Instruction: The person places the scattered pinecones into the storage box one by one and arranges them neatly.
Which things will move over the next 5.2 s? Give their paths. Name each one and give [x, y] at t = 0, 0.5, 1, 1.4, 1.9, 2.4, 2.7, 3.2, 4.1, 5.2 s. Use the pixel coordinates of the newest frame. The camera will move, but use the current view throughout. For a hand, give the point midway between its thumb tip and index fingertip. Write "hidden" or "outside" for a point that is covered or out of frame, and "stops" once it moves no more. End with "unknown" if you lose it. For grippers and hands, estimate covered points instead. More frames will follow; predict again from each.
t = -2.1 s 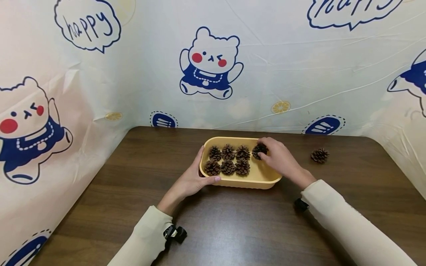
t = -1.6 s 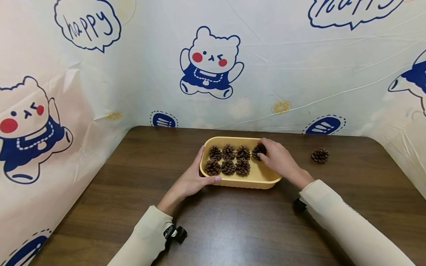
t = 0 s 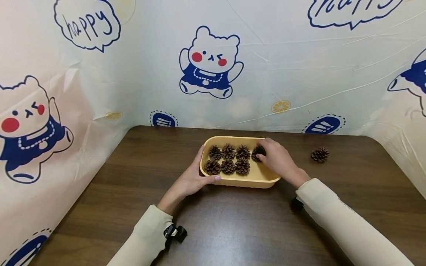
right hand: [251, 150] [252, 148] [259, 143] [269, 140] [285, 138] [299, 140] [304, 142] [310, 144] [313, 148] [315, 151]

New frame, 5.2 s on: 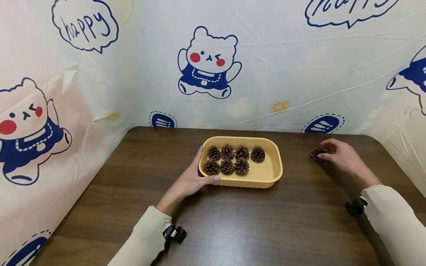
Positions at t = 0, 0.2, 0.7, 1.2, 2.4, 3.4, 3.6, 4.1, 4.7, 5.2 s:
brown pinecone: [319, 154] [319, 154] [315, 149] [308, 146] [277, 152] [267, 162] [265, 164] [262, 166] stops
right hand: [314, 150] [314, 150] [308, 146] [301, 142] [270, 149] [259, 162] [258, 162] [255, 164] stops

